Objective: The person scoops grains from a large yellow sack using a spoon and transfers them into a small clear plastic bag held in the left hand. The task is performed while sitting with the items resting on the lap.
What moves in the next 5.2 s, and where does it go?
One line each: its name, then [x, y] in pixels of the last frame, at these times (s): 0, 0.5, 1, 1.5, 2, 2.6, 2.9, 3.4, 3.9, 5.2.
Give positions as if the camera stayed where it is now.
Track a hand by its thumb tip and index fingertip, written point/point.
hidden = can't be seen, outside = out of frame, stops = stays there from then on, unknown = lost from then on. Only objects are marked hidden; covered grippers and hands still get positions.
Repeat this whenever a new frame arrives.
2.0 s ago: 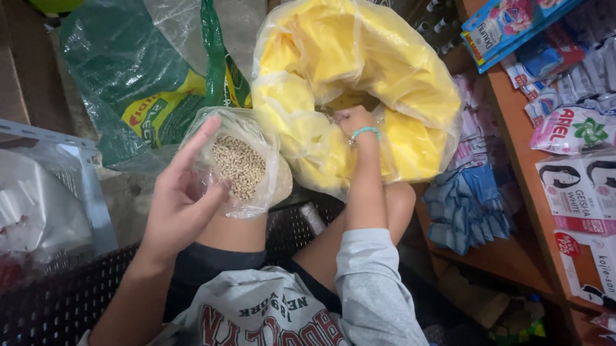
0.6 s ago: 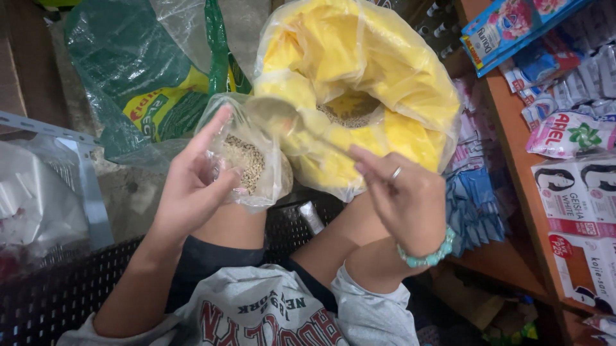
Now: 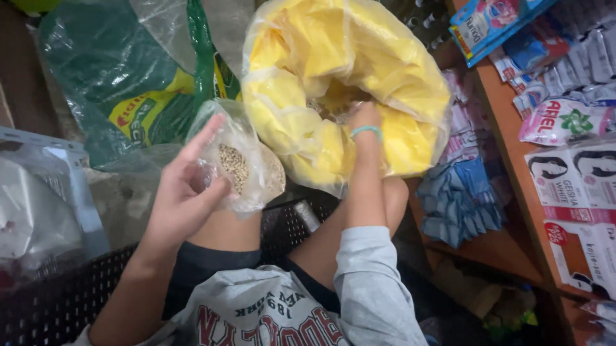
gold metal spoon: [318, 118] [324, 113] [357, 113] [372, 103] [294, 125] [361, 113] [347, 114] [329, 115] [355, 116] [321, 120]
left hand: [230, 185]/[218, 122] [234, 185]/[220, 122] [232, 183]/[217, 119] [236, 173]/[222, 107] [225, 169]/[206, 100] [226, 174]/[203, 107] [228, 178]/[204, 110] [227, 177]/[206, 111] [231, 173]/[213, 110] [224, 180]/[221, 121]
right hand: [354, 108]/[350, 112] [329, 119]/[323, 115] [379, 133]/[371, 122] [397, 129]/[391, 117] [339, 158]/[332, 137] [377, 126]/[374, 124] [343, 119]/[341, 115] [339, 119]/[335, 115] [373, 131]/[368, 126] [365, 156]/[359, 144]

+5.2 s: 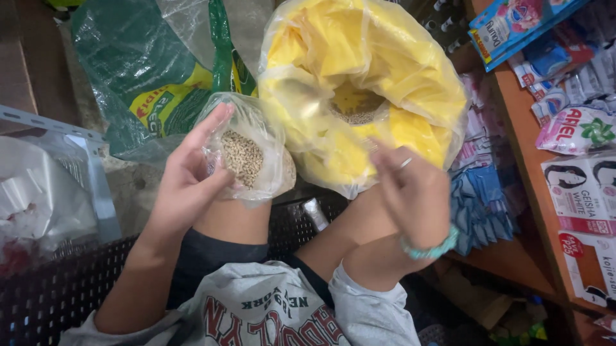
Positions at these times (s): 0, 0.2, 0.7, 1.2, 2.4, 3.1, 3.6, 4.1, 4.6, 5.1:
small clear plastic bag of grains: [246, 151] [245, 153] [248, 160] [248, 167] [248, 158] [244, 160] [240, 169] [237, 164] [241, 161] [250, 160]
gold metal spoon: [335, 122] [379, 114] [366, 123] [338, 118] [373, 113] [375, 119] [339, 118] [343, 118] [364, 120] [384, 114]
left hand: [237, 178]/[236, 119] [237, 179]/[238, 121] [237, 168]/[240, 129] [242, 178]/[242, 136] [239, 177]/[233, 115] [238, 170]/[236, 137] [213, 176]/[201, 154] [212, 172]/[186, 125] [222, 163]/[210, 126] [239, 172]/[234, 107]
right hand: [377, 159]/[372, 147] [400, 135]/[398, 131] [372, 132]/[374, 128] [350, 127]/[343, 120] [411, 153]/[397, 142] [395, 131]/[391, 130] [354, 126]/[344, 120] [355, 123]/[349, 115] [394, 136]/[387, 128] [416, 138]/[406, 156]

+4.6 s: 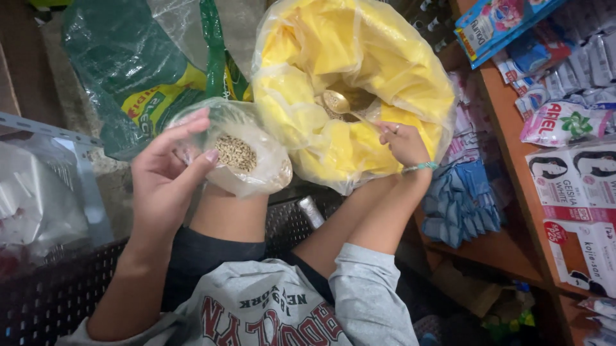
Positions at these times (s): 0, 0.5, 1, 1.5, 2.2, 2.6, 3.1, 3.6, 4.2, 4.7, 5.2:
gold metal spoon: [355, 114] [375, 106] [330, 106] [353, 115] [328, 111] [347, 115] [375, 103] [322, 112] [335, 115] [323, 107] [351, 113]
left hand: [218, 154]/[206, 117] [236, 161]/[230, 98] [230, 152]/[212, 89] [223, 163]/[210, 100] [224, 164]/[216, 100] [227, 164]/[217, 104] [233, 162]/[226, 97] [233, 157]/[219, 93] [230, 166]/[219, 99] [234, 170]/[223, 102] [233, 168]/[226, 103]
right hand: [385, 129]/[378, 122] [407, 129]/[397, 146] [380, 152]/[365, 128] [365, 126]/[362, 120] [339, 116]/[330, 113] [372, 126]/[359, 121] [404, 129]/[395, 119] [373, 156]/[358, 131] [352, 122]/[342, 116] [329, 111]/[323, 109] [378, 123]/[375, 140]

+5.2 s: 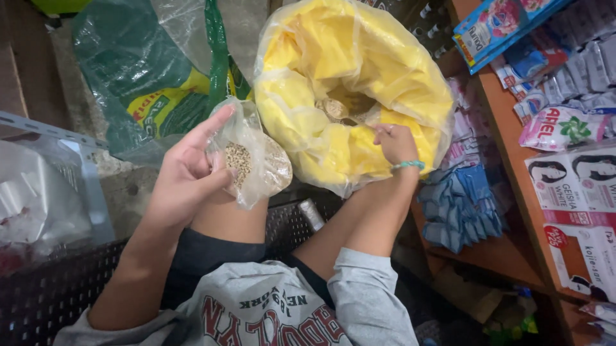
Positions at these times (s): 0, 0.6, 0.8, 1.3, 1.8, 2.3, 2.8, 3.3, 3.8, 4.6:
gold metal spoon: [353, 118] [373, 108] [355, 103] [355, 104] [327, 116] [329, 118] [348, 117] [369, 109] [289, 139] [329, 118]
left hand: [237, 170]/[231, 107] [237, 165]/[232, 99] [233, 164]/[234, 97] [225, 167]/[218, 96] [228, 169]/[207, 157] [234, 172]/[226, 107] [228, 173]/[221, 107] [235, 169]/[228, 103] [230, 164]/[217, 101] [198, 177]/[212, 138]
right hand: [380, 128]/[377, 145] [410, 133]/[399, 146] [399, 140]/[389, 126] [394, 127]/[382, 124] [336, 120]/[330, 118] [330, 121]/[324, 120] [377, 126]/[363, 122] [403, 128]/[390, 121] [354, 161]/[339, 141] [337, 122]/[337, 127]

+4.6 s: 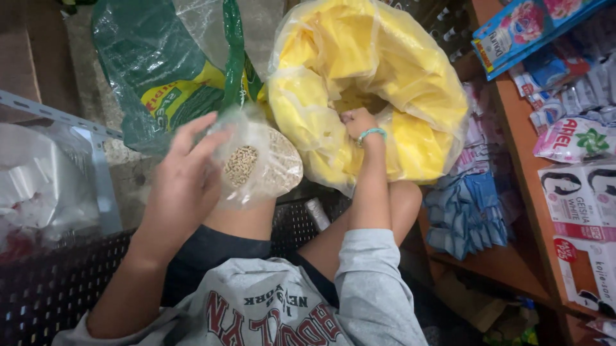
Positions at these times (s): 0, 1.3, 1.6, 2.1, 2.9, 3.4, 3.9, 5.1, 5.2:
small clear plastic bag of grains: [254, 161] [252, 149] [253, 148] [245, 152] [253, 170] [243, 172] stops
gold metal spoon: [339, 115] [376, 99] [314, 129] [373, 124] [340, 114] hidden hidden hidden hidden
left hand: [209, 168]/[226, 130] [235, 161]/[230, 97] [237, 159]/[227, 90] [230, 172]/[222, 104] [225, 177]/[231, 133] [221, 164]/[211, 128] [198, 147]/[167, 124] outside/[242, 281] [221, 272]/[238, 235]
right hand: [346, 120]/[347, 125] [410, 131]/[398, 121] [368, 161]/[355, 140] [378, 125]/[374, 126] [344, 117]/[342, 114] [349, 120]/[347, 120] [348, 121]/[346, 121] [356, 119]/[357, 120] [362, 118]/[366, 120]

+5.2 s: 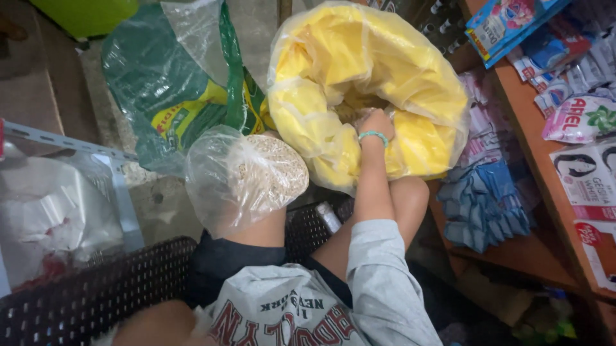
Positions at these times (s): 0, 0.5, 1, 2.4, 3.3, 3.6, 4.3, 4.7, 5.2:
small clear plastic bag of grains: [248, 177] [248, 177] [255, 182] [261, 171] stops
gold metal spoon: hidden [344, 120] [362, 120] [372, 118] [360, 116] [379, 111] [373, 113] [365, 106] [395, 105]
left hand: [226, 274]/[239, 239] [218, 180]/[199, 168] [230, 202]/[233, 150] [276, 205]/[234, 122] [277, 201]/[240, 130] [277, 196]/[239, 128] [262, 194]/[246, 124] [252, 197]/[242, 125] [252, 195]/[240, 129]
right hand: [364, 118]/[368, 119] [350, 123]/[346, 118] [385, 135]/[377, 127] [384, 119]/[386, 117] [384, 122]/[378, 118] [413, 113]/[410, 121] [450, 137]/[434, 144] [451, 128]/[425, 131] [445, 103]/[419, 105]

